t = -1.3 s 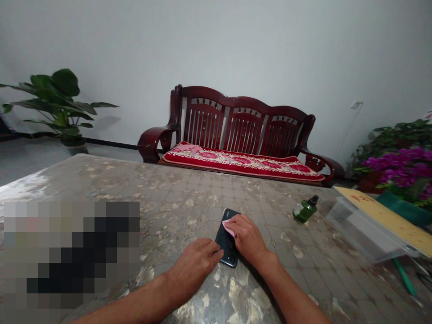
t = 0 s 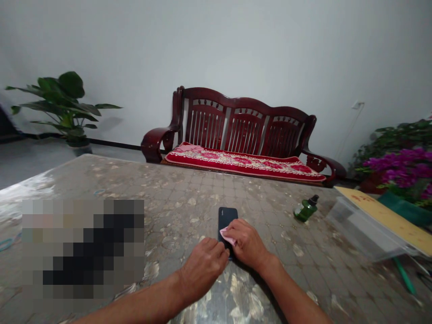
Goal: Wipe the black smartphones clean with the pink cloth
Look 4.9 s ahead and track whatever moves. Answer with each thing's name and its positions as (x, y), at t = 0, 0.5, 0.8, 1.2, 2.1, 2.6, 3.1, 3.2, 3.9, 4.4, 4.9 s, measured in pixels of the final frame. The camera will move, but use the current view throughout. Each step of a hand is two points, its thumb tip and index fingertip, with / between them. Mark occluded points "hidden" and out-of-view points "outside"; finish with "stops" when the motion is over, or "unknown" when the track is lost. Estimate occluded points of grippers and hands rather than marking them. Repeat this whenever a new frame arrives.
pink cloth: (227, 236) (235, 225) (235, 229) (235, 227) (235, 228) (234, 226) (233, 230) (233, 229) (231, 226) (232, 228) (231, 237)
left hand: (225, 257)/(225, 259) (224, 251)/(223, 254) stops
right hand: (229, 234)/(222, 237) (239, 228)/(228, 228) (239, 230)/(229, 230) (241, 228)/(230, 228) (240, 227)/(229, 228) (237, 226)/(227, 227) (235, 229)/(227, 230) (234, 227)/(227, 229) (234, 227)/(225, 227) (236, 229)/(226, 230) (234, 235)/(227, 240)

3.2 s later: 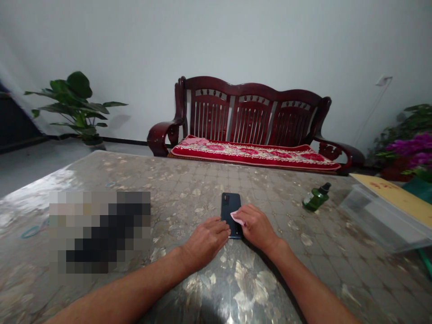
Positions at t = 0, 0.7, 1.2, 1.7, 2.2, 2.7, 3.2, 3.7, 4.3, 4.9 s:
pink cloth: (237, 218) (236, 215) (236, 217) (235, 226) (251, 210) (251, 208) (253, 207) (254, 209) (253, 214) (251, 215)
left hand: (229, 237)/(231, 238) (228, 235)/(231, 236) (228, 234)/(230, 236) (228, 234)/(230, 237) (220, 223)/(229, 224) (222, 210)/(242, 206) (219, 225)/(228, 203) (214, 229)/(218, 207) stops
right hand: (239, 217)/(231, 218) (239, 216)/(229, 216) (240, 218)/(230, 219) (238, 224)/(231, 229) (252, 209)/(244, 208) (253, 207)/(244, 206) (254, 208)/(245, 205) (258, 210)/(248, 207) (257, 214)/(249, 216) (257, 217)/(249, 219)

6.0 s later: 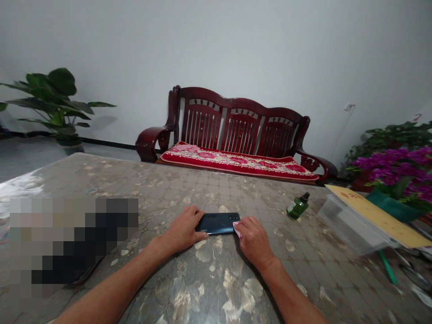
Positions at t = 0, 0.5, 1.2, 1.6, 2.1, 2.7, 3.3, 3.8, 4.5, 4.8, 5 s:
black smartphone: (218, 223) (218, 224) (218, 225) (218, 224) (218, 224) (219, 224) (220, 224) (222, 222) (227, 220) (228, 220) (228, 209)
pink cloth: (237, 229) (237, 224) (233, 225) (235, 224) (232, 228) (233, 228) (237, 226) (242, 219) (244, 219) (248, 216) (256, 211)
left hand: (206, 234)/(206, 219) (205, 234)/(206, 218) (205, 234)/(207, 218) (205, 235)/(206, 218) (205, 235)/(206, 219) (206, 235)/(207, 219) (207, 236)/(209, 221) (210, 233)/(212, 220) (222, 230)/(226, 212) (223, 232)/(230, 211) (234, 222)/(233, 207)
right hand: (237, 228)/(231, 230) (242, 224)/(233, 226) (240, 226)/(231, 228) (241, 225)/(233, 227) (237, 227)/(228, 230) (238, 229)/(227, 229) (242, 226)/(232, 226) (245, 220)/(235, 218) (245, 220)/(236, 215) (251, 217)/(241, 211) (258, 213)/(250, 204)

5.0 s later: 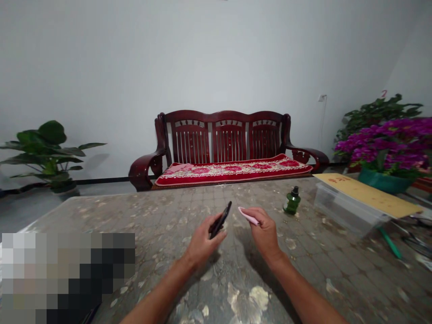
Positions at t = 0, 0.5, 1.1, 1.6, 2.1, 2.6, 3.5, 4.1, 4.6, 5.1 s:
black smartphone: (220, 221) (207, 221) (210, 225) (210, 223) (227, 233) (229, 241) stops
pink cloth: (248, 216) (238, 231) (222, 241) (234, 234) (242, 221) (235, 228) (234, 230) (233, 222) (221, 224) (220, 225)
left hand: (227, 232)/(225, 217) (200, 212)/(206, 207) (203, 217)/(211, 211) (201, 211)/(215, 210) (218, 219)/(228, 224) (227, 226)/(223, 219) (229, 227)/(224, 220) (220, 276)/(230, 257) (225, 284)/(231, 258) (225, 285)/(230, 257)
right hand: (250, 218)/(240, 211) (240, 229)/(229, 221) (226, 243)/(215, 233) (235, 231)/(226, 224) (239, 221)/(240, 215) (231, 227)/(230, 224) (227, 232)/(226, 229) (234, 224)/(226, 221) (225, 223)/(218, 224) (225, 222)/(217, 224)

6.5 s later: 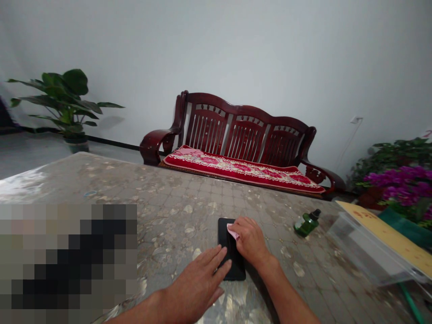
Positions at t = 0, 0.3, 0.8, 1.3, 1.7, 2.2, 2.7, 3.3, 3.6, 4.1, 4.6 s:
left hand: (219, 288)/(232, 265) (217, 282)/(233, 265) (221, 275)/(233, 266) (223, 277)/(231, 267) stops
right hand: (238, 231)/(228, 231) (239, 232)/(231, 233) (234, 232)/(226, 234) (231, 231)/(223, 233) (230, 230)/(221, 230) (229, 231)/(219, 232) (227, 234)/(220, 236) (233, 233)/(224, 235) (240, 233)/(230, 233) (240, 233)/(231, 235) (240, 233)/(234, 238)

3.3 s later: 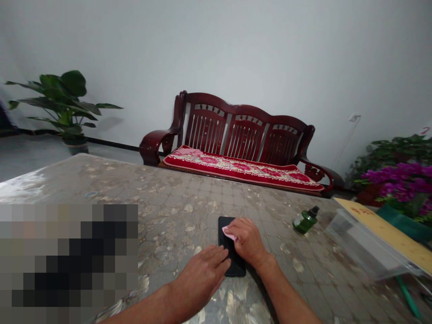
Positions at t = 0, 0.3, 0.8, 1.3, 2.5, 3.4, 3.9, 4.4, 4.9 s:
pink cloth: (229, 233) (235, 229) (235, 230) (236, 233) (240, 228) (227, 230) (227, 233) (228, 235) (228, 238)
right hand: (233, 231)/(224, 233) (240, 230)/(230, 231) (240, 231)/(231, 233) (240, 231)/(234, 236) (244, 227)/(239, 231) (231, 230)/(223, 231) (231, 233)/(222, 236) (232, 234)/(224, 238) (231, 236)/(227, 244)

